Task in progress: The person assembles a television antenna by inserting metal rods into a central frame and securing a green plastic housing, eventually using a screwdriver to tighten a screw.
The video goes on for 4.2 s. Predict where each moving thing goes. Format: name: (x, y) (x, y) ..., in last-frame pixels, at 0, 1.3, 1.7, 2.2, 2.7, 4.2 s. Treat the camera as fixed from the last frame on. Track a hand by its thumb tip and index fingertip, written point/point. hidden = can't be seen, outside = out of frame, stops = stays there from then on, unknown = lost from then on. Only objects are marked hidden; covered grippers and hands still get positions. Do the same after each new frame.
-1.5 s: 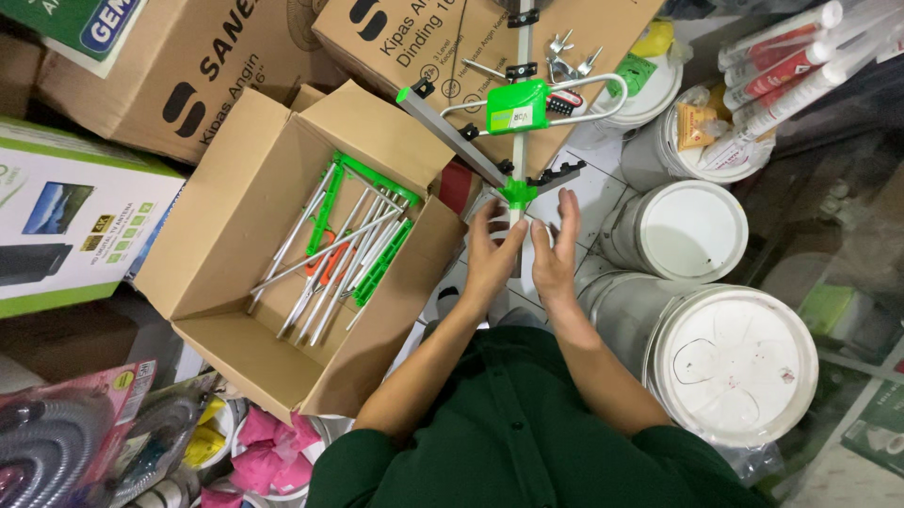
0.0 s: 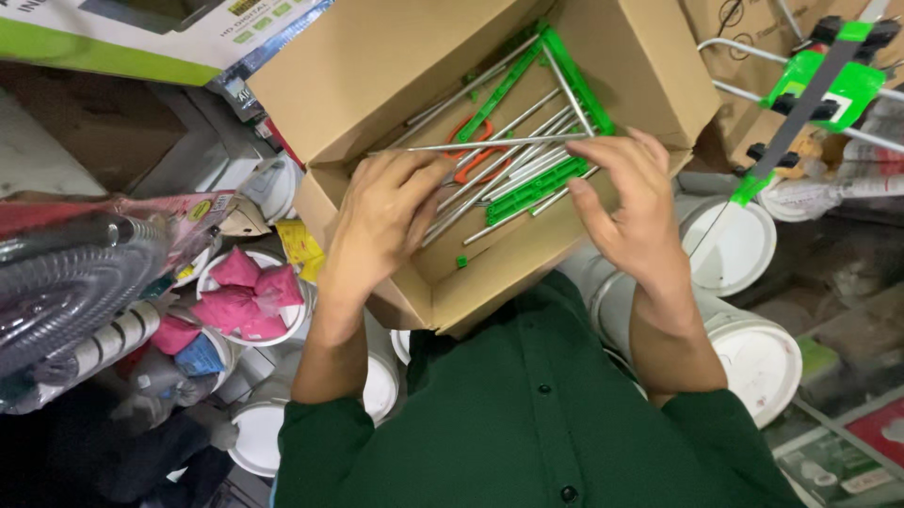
orange-handled scissors: (477, 152) (477, 152) (477, 152) (496, 146) (494, 137) (494, 137)
bunch of aluminium rods: (508, 172) (553, 140) (553, 144) (513, 166) (531, 137) (525, 135)
left hand: (437, 197)/(447, 164) (448, 182)/(460, 147) (452, 183)/(462, 147) (443, 186)/(460, 145) (468, 175)/(460, 143) (493, 190)/(497, 152)
right hand: (573, 184)/(577, 148) (496, 187)/(496, 188) (486, 204)/(490, 199) (511, 154)/(507, 139) (513, 184)/(498, 177) (501, 204)/(505, 174)

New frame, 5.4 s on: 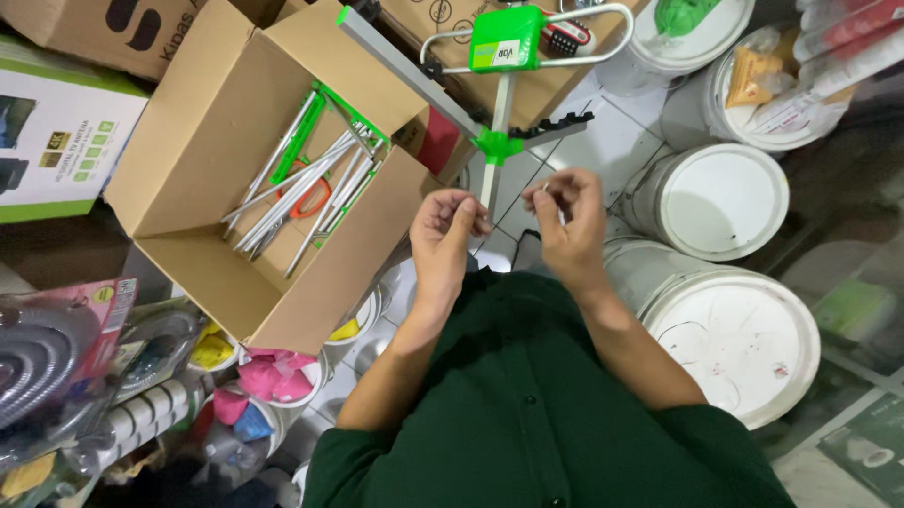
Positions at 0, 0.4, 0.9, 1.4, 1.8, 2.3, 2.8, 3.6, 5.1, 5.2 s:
TV antenna frame with green housing: (506, 68) (506, 68) (506, 68) (501, 58) (499, 56) (503, 62) (502, 59) (540, 35) (616, 35) (615, 34)
small metal screw: (544, 188) (532, 149) (517, 148) (502, 148) (501, 147) (507, 151) hidden hidden hidden hidden
left hand: (468, 203)/(469, 200) (474, 168)/(476, 168) (474, 151)/(478, 152) (470, 161)/(473, 161) (470, 162)/(475, 161) (477, 167)/(480, 162) (479, 172)/(484, 169) (523, 186)/(527, 179) (608, 205)/(603, 199) (602, 206)/(600, 199)
right hand: (541, 191)/(552, 177) (538, 149)/(543, 143) (523, 148)/(531, 146) (504, 149)/(513, 144) (502, 148)/(508, 142) (511, 153)/(515, 149) (514, 152)/(519, 148) (560, 144)/(560, 143) (652, 151)/(648, 130) (649, 152)/(647, 130)

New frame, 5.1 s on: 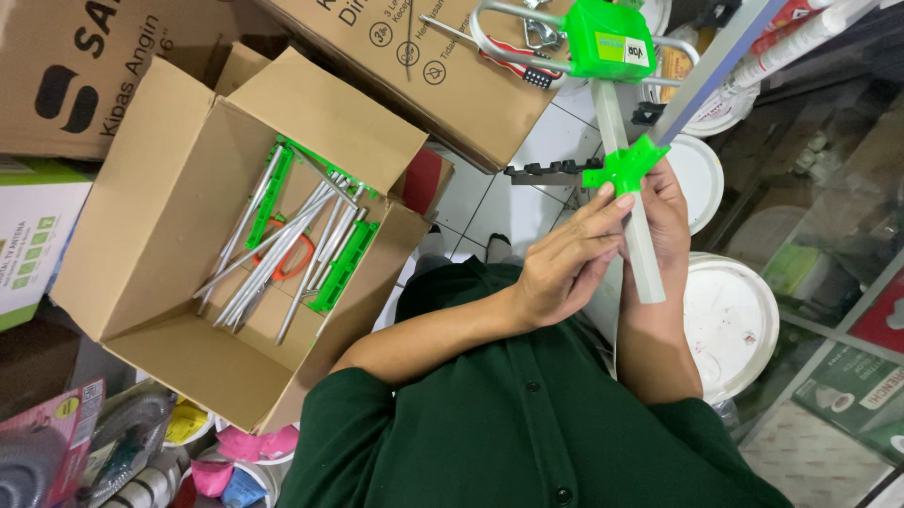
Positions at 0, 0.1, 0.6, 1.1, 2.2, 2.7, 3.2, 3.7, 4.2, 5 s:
TV antenna frame with green housing: (607, 82) (606, 80) (587, 68) (591, 64) (564, 61) (565, 59) (562, 60) (566, 59) (566, 58) (558, 60)
left hand: (615, 240)/(612, 238) (609, 241)/(609, 238) (583, 226)/(579, 219) (530, 165)/(532, 157) (529, 159)/(531, 157) (535, 164)/(535, 158) (536, 161)/(532, 157) (540, 159)/(536, 156) (538, 165)/(538, 160) (534, 164)/(531, 163)
right hand: (641, 176)/(634, 155) (638, 176)/(632, 154) (579, 193)/(605, 165) (574, 170)/(607, 158) (544, 177)/(572, 157) (542, 176)/(573, 155) (541, 179)/(572, 156) (544, 178)/(575, 157) (547, 179)/(576, 154) (541, 183)/(569, 155)

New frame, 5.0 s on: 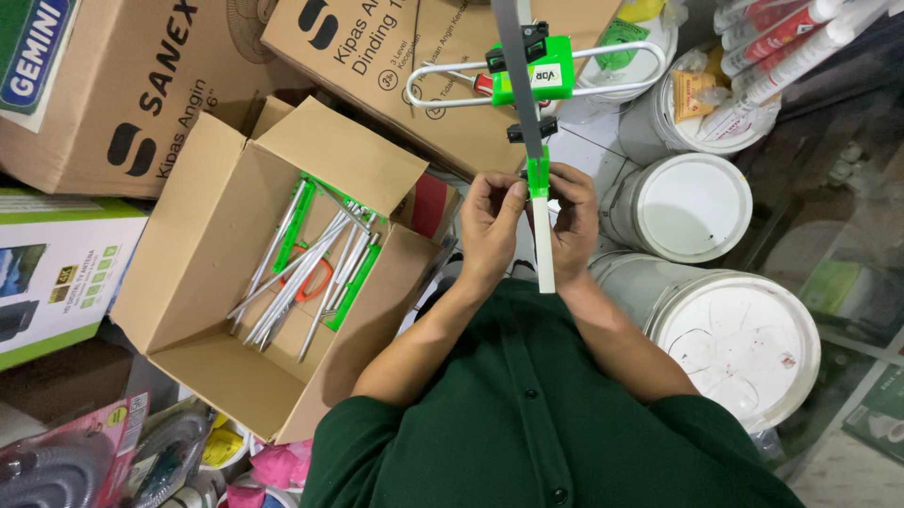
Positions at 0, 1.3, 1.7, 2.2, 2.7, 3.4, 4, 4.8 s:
right hand: (526, 203)/(549, 177) (525, 218)/(556, 177) stops

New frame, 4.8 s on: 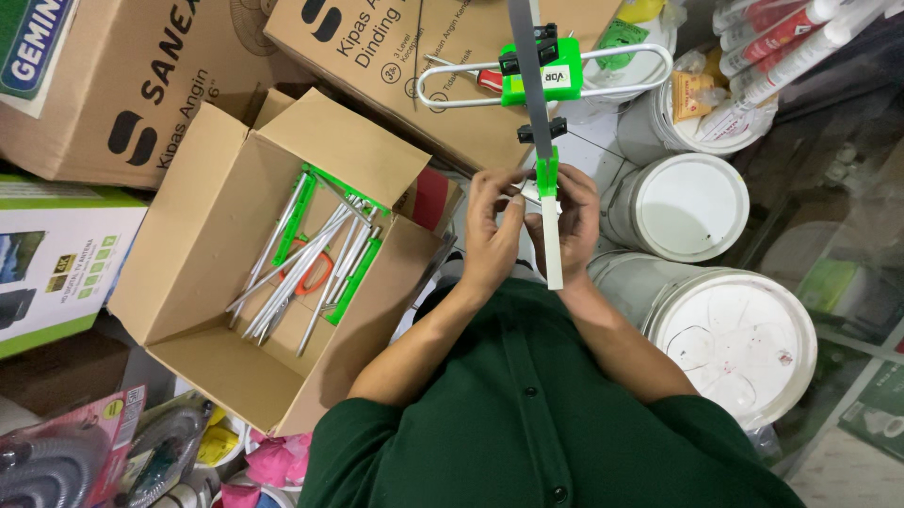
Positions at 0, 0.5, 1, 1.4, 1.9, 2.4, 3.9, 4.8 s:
TV antenna frame with green housing: (542, 95) (541, 94) (540, 94) (538, 94) (520, 102) (517, 108) (488, 114) (488, 117)
left hand: (520, 200)/(527, 177) (514, 210)/(520, 186) (516, 206)/(528, 193) (520, 186)/(529, 159) (539, 182)/(512, 181) (526, 182)/(506, 184) (481, 183)/(487, 197) (504, 192)/(502, 198)
right hand: (526, 219)/(558, 176) (529, 218)/(557, 176) (526, 218)/(558, 176) (523, 216)/(554, 177) (507, 215)/(536, 186) (499, 225)/(526, 193) (526, 187)/(513, 216) (524, 189)/(521, 216)

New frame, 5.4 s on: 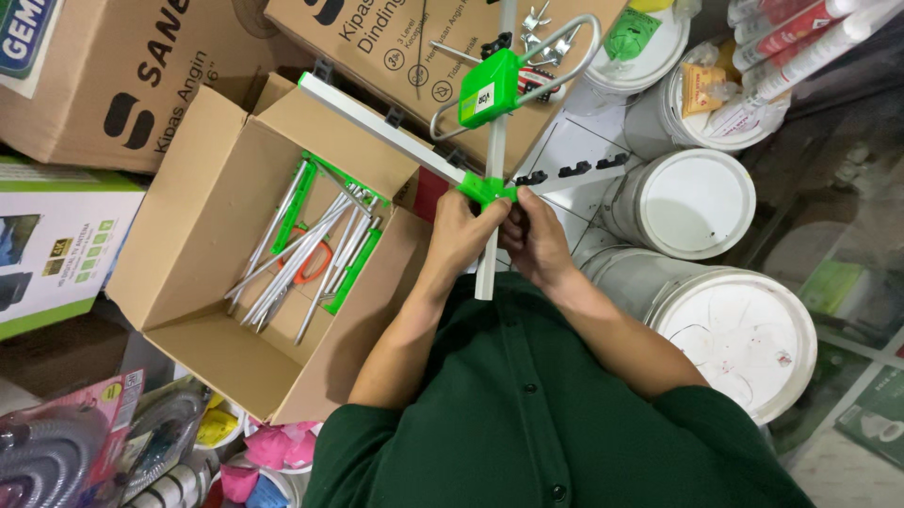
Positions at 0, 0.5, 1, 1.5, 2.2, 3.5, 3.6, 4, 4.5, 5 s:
TV antenna frame with green housing: (494, 113) (476, 123) (478, 123) (476, 128) (481, 128) (485, 129) (488, 130) stops
screwdriver with flag-pattern handle: (524, 78) (514, 82) (552, 94) (609, 224) (585, 226) (588, 221) (588, 221) (589, 222) (599, 216) (598, 210)
left hand: (503, 204)/(508, 210) (487, 212)/(477, 215) (483, 216)/(475, 216) (486, 218)/(479, 216) (486, 218)/(474, 220) (463, 215)/(460, 219) (464, 217)/(461, 216) (470, 213)/(470, 201) (478, 209)/(489, 207) (477, 206)/(484, 202)
right hand: (527, 190)/(515, 219) (530, 101)/(532, 65) (572, 126)/(586, 95) (643, 248)/(646, 214) (616, 248)/(612, 215) (621, 242)/(620, 210) (624, 242)/(623, 210) (623, 243)/(623, 213) (637, 224)/(646, 198) (641, 231)/(658, 196)

